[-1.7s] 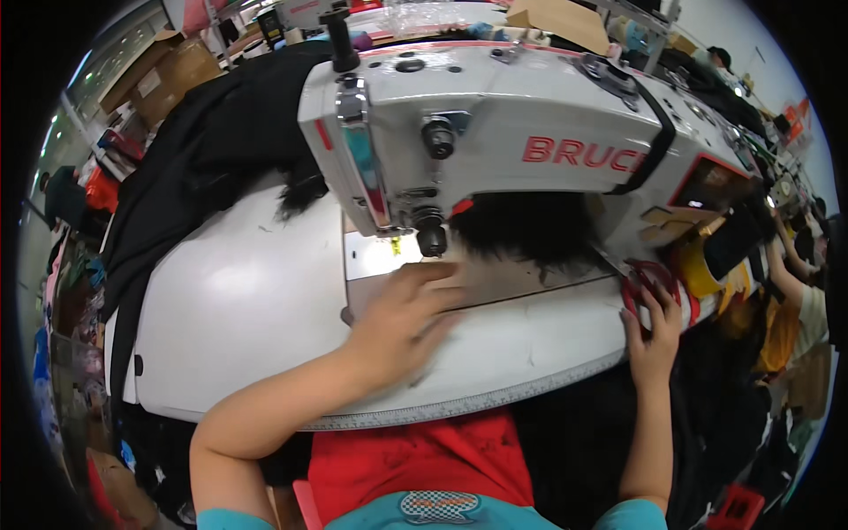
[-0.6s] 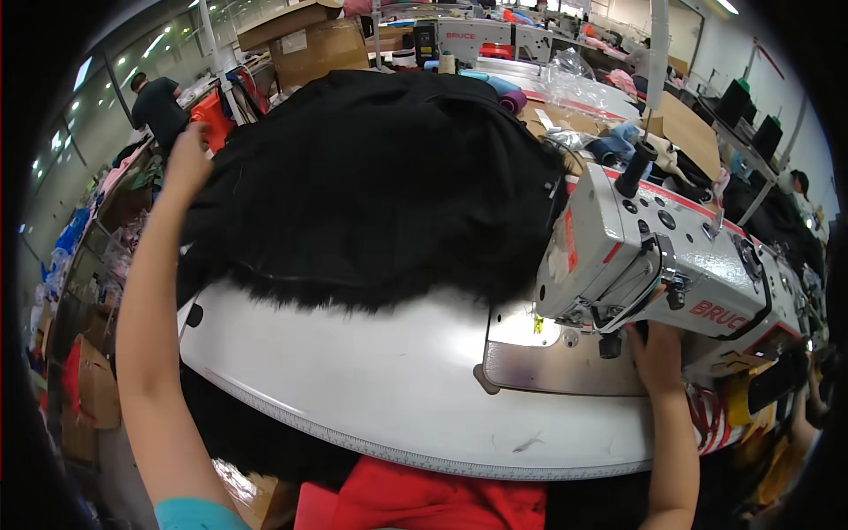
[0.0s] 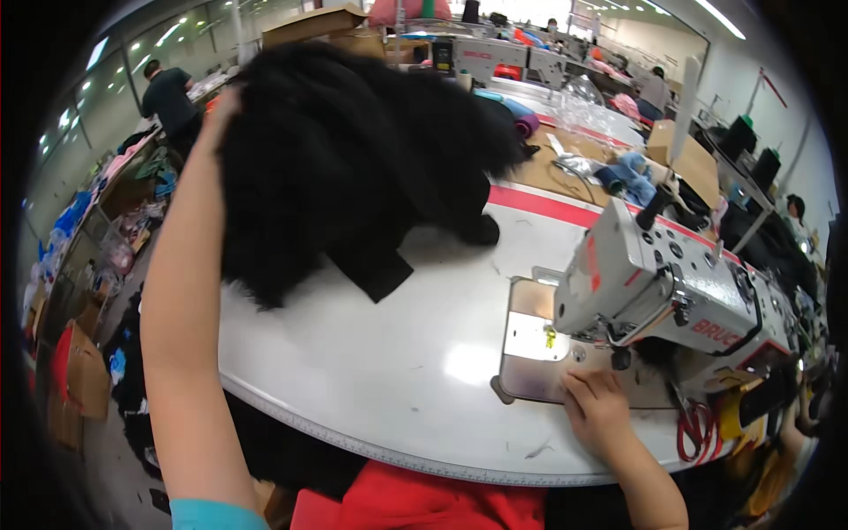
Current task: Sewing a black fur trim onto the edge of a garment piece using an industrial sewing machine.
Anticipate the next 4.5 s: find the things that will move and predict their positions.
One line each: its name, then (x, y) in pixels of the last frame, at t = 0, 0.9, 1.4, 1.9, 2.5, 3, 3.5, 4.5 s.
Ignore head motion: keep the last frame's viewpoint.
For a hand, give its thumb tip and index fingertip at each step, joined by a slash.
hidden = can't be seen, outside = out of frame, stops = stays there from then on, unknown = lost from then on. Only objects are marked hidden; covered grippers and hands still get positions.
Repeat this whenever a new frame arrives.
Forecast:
black garment with sheer sleeves: (351, 166) (321, 247) (378, 240) (385, 257) (368, 258) (347, 263) (379, 270) (351, 276)
black fur trim: (655, 352) (655, 352) (640, 339) (630, 388) (503, 449) (491, 451) (523, 520) (486, 469)
left hand: (265, 90)/(283, 89) (358, 278)/(358, 244) (488, 347)/(482, 330) (483, 398)/(473, 380) (478, 383)/(489, 388) (457, 458)/(462, 461) (384, 228)/(373, 180) (445, 440)/(442, 422)
right hand: (566, 397)/(567, 380) (389, 376)/(393, 365) (647, 340)/(652, 327) (645, 406)/(649, 385) (513, 435)/(512, 415) (503, 432)/(504, 413) (537, 503)/(539, 493) (500, 454)/(491, 460)

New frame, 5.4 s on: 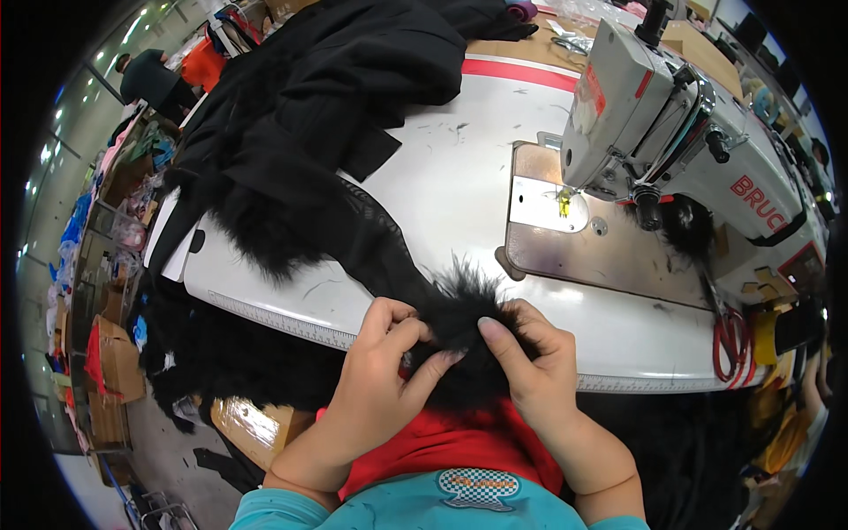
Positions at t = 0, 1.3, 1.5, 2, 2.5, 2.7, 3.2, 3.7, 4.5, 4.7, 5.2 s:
black garment with sheer sleeves: (305, 146) (303, 145) (304, 144) (303, 144) (306, 140) (308, 136) (331, 116) (336, 114) (365, 100) (370, 98) (377, 91)
black fur trim: (464, 338) (465, 300) (463, 299) (467, 276) (468, 276) (462, 280) (512, 138) (522, 142) (532, 174) stops
left hand: (439, 354)/(432, 348) (437, 345)/(443, 326) (442, 347)/(445, 331) (448, 343)/(449, 324) (442, 344)/(454, 314) (440, 344)/(469, 300) (524, 181)/(534, 169) (520, 192)/(532, 186) (535, 241)/(552, 223) (530, 250)/(547, 233) (532, 234)/(545, 223)
right hand: (482, 328)/(487, 340) (498, 284)/(480, 303) (505, 281)/(487, 304) (492, 284)/(473, 282) (489, 335)/(462, 298) (506, 325)/(489, 303) (599, 231)/(603, 224) (582, 211)/(587, 203) (585, 250)/(582, 239) (584, 247)/(581, 239) (589, 259)/(580, 232)

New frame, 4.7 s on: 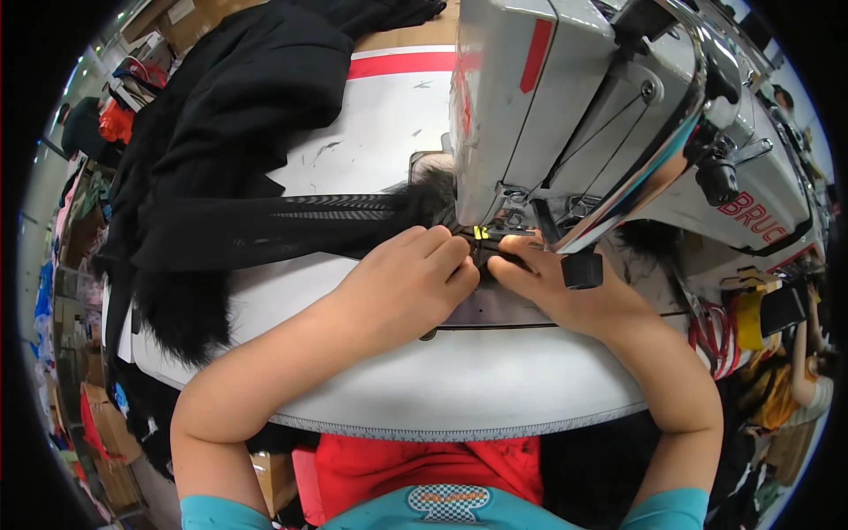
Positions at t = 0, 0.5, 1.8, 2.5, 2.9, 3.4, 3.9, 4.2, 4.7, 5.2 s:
black garment with sheer sleeves: (219, 162) (228, 148) (230, 141) (229, 138) (228, 142) (230, 136) (235, 139) (229, 140) stops
black fur trim: (435, 201) (438, 200) (431, 194) (431, 196) (428, 197) (423, 187) (417, 180) (419, 181) (432, 201) (434, 205)
left hand: (442, 293)/(461, 268) (444, 270)/(459, 253) (445, 279)/(460, 258) (447, 287)/(466, 266) (447, 279)/(467, 258) (441, 272)/(455, 248) (439, 267)/(450, 252) (444, 264)/(447, 253) (428, 273)/(451, 253) (435, 292)/(457, 267)
right hand: (512, 277)/(506, 269) (521, 288)/(504, 259) (529, 288)/(523, 271) (499, 273)/(494, 252) (505, 282)/(502, 263) (502, 266)/(498, 244) (515, 278)/(496, 265) (516, 286)/(495, 277) (520, 279)/(512, 258) (526, 284)/(506, 255)

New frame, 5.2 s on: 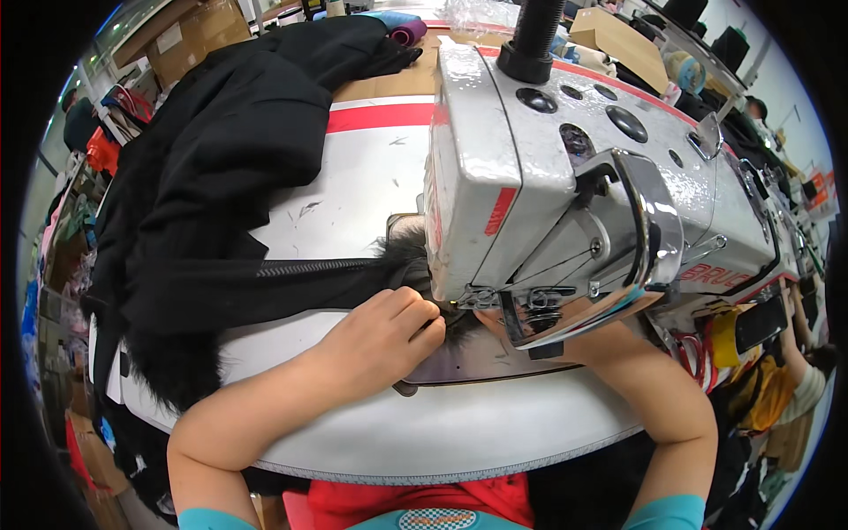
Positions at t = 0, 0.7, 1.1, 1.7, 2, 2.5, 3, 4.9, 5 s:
black garment with sheer sleeves: (212, 201) (215, 200) (215, 198) (215, 198) (218, 198) (220, 200) (216, 202) hidden (41, 315)
black fur trim: (411, 265) (402, 247) (401, 213) (410, 251) (415, 271) (408, 265) (396, 220) (184, 491) (224, 500)
left hand: (414, 349)/(434, 327) (413, 333)/(427, 318) (406, 284)/(423, 283) (408, 319)/(418, 304) (410, 334)/(430, 310) (416, 343)/(436, 317) (414, 282)/(419, 264) (120, 455)/(108, 451) (155, 483)/(146, 473)
right hand: (500, 335)/(481, 307) (533, 317)/(536, 315) (532, 317)/(532, 310) (500, 335)/(496, 319) (503, 342)/(491, 323) (500, 340)/(478, 321) (514, 305)/(517, 296) (263, 492)/(215, 485) (285, 509)/(235, 492)

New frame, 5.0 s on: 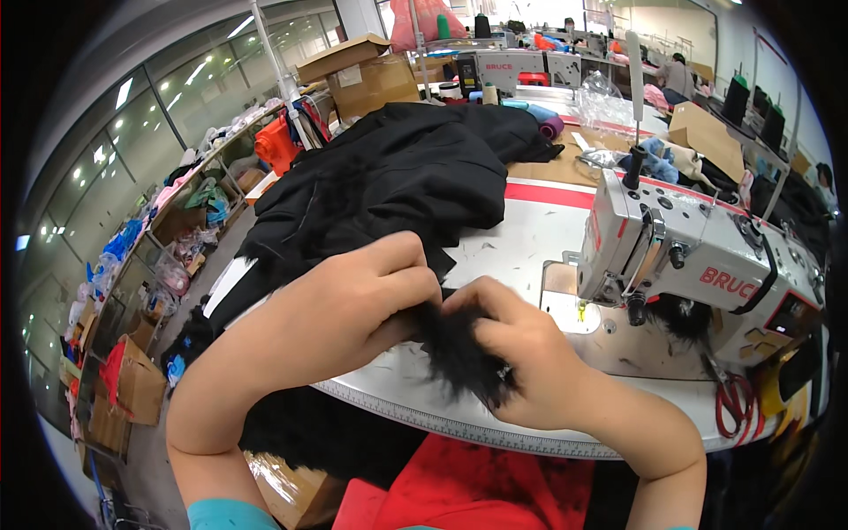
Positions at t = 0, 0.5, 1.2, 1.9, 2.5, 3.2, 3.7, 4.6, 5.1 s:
black garment with sheer sleeves: (378, 196) (376, 206) (390, 217) (400, 219) (408, 227) (413, 223) (411, 221) (440, 209) (441, 212)
black fur trim: (457, 351) (452, 371) (473, 348) (453, 361) (498, 328) (540, 261) (547, 260) (553, 285) (548, 291)
left hand: (399, 332)/(426, 307) (416, 373)/(430, 343) (450, 376)/(468, 355) (432, 386)/(445, 357) (488, 367)/(506, 343) (551, 295)/(556, 287) (537, 309)/(546, 300) (555, 336)/(568, 324) (554, 337)/(568, 323)
right hand: (476, 386)/(462, 352) (488, 385)/(484, 374) (494, 377)/(494, 358) (485, 371)/(483, 356) (527, 343)/(526, 331) (616, 295)/(614, 290) (613, 302)/(612, 297) (600, 351)/(592, 334) (599, 346)/(589, 333)

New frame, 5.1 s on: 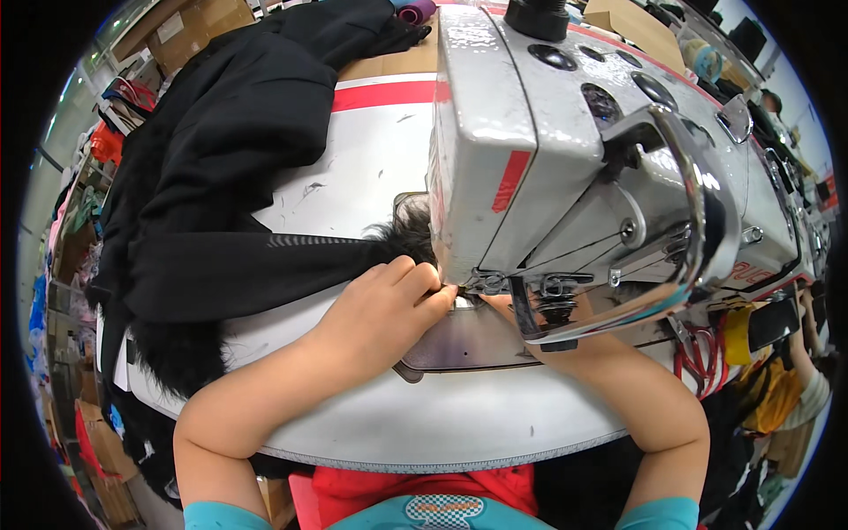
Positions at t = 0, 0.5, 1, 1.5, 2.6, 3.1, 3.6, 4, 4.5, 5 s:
black fur trim: (408, 242) (408, 250) (402, 244) (404, 239) (422, 233) (417, 233) (416, 218) (423, 243) (421, 231) (425, 229)
left hand: (426, 319)/(444, 295) (428, 325)/(447, 300) (429, 322)/(444, 300) (427, 316)/(437, 298) (415, 305)/(432, 283) (423, 303)/(435, 287) (423, 288)/(438, 271) (412, 311)/(432, 286) (412, 311)/(441, 291) (419, 307)/(448, 284)
right hand: (502, 311)/(486, 290) (494, 315)/(490, 289) (487, 309)/(487, 274) (484, 278)/(482, 250) (513, 302)/(498, 275) (507, 309)/(496, 280) (531, 290)/(517, 266) (508, 318)/(498, 295) (511, 310)/(504, 289) (507, 307)/(501, 289)

